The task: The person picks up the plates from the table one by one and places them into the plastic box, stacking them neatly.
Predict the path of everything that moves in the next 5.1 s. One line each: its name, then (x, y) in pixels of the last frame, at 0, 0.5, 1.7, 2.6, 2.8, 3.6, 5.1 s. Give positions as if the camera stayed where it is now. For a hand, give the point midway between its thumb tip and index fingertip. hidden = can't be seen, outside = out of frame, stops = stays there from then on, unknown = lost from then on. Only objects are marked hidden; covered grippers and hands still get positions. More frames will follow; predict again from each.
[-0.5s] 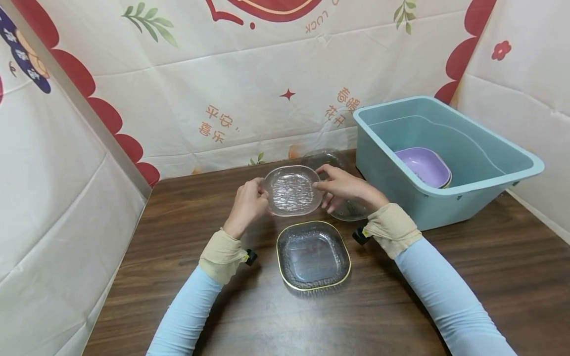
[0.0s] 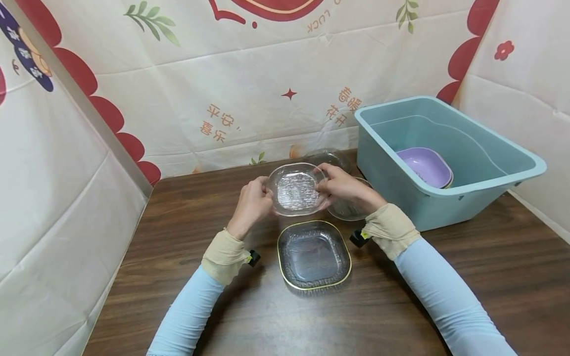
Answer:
clear textured plate: (297, 190) (298, 187) (312, 168) (313, 156) (318, 147) (385, 95) hidden
left hand: (278, 185) (281, 181) (271, 175) (273, 178) (273, 178) (275, 181) (278, 184)
right hand: (321, 180) (324, 177) (340, 158) (343, 146) (349, 136) (415, 89) unknown

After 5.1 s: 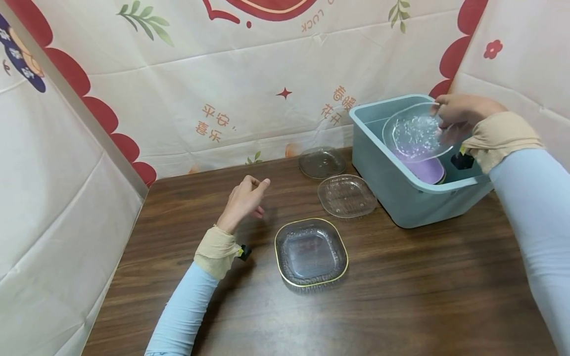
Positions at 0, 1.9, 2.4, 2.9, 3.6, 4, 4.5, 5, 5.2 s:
left hand: (275, 183) (277, 187) (277, 187) (278, 189) (277, 188) (277, 187) (279, 191) (291, 211) (294, 219)

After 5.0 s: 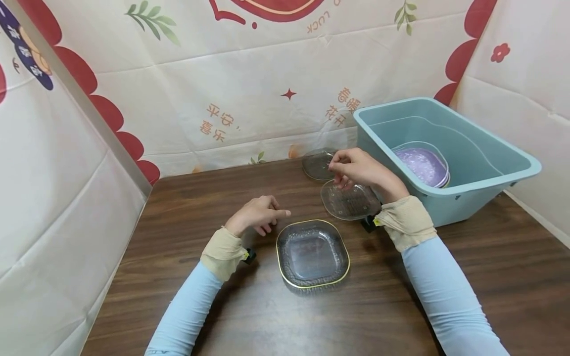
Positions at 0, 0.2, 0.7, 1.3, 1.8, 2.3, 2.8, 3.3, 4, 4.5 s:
gold-rimmed square plate: (313, 254) (313, 254) (313, 254) (313, 254) (310, 250) (306, 238) (300, 224) (299, 217) (298, 213) (300, 211)
left hand: (294, 212) (297, 220) (302, 232) (302, 236) (301, 230) (298, 217) (293, 205) (289, 196) (287, 192) (288, 190)
right hand: (339, 169) (341, 170) (341, 170) (342, 170) (341, 171) (338, 174) (331, 180) (319, 184) (318, 196) (319, 193)

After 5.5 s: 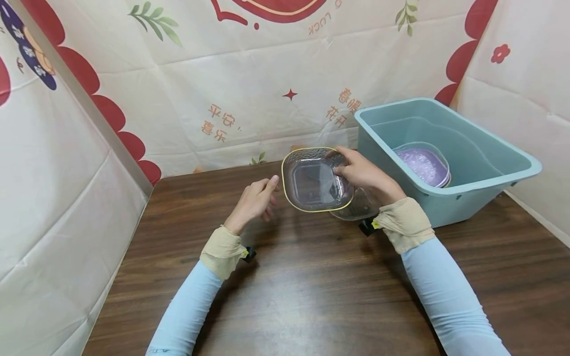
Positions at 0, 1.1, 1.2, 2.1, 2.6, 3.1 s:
gold-rimmed square plate: (318, 180) (335, 147) (341, 140) (406, 102) (429, 105) (430, 129)
right hand: (338, 164) (359, 125) (365, 117) (430, 86) (451, 97) (452, 123)

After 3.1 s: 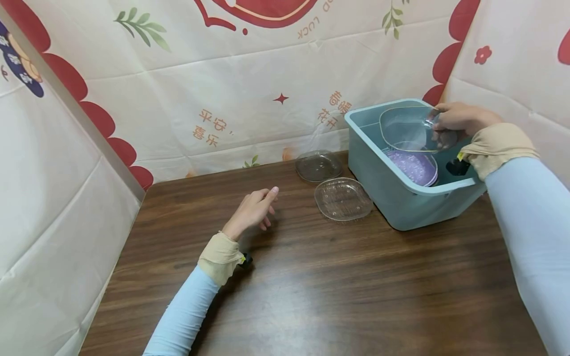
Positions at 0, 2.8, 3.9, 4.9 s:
gold-rimmed square plate: (418, 130) (411, 164) stops

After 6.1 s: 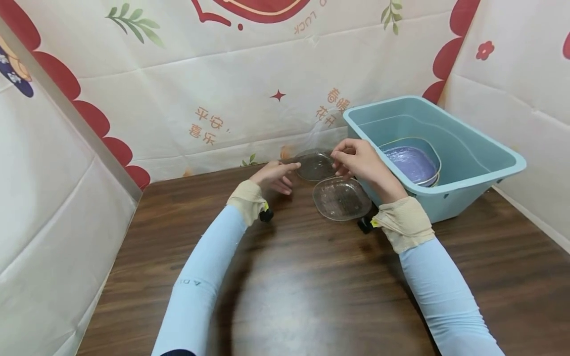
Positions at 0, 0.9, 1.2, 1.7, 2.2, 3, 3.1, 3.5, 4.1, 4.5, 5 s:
smoky transparent plate: (314, 165) (315, 168) (313, 168) (300, 168) (291, 171) (286, 181) (287, 183) (290, 187) (292, 191) (294, 191) (299, 192)
left hand: (303, 167) (304, 166) (299, 159) (289, 164) (278, 167) (272, 177) (273, 179) (274, 185) (275, 187) (277, 187) (282, 188)
right hand: (341, 155) (342, 157) (342, 158) (342, 158) (340, 159) (338, 161) (338, 160) (336, 160) (328, 162) (327, 168) (323, 174)

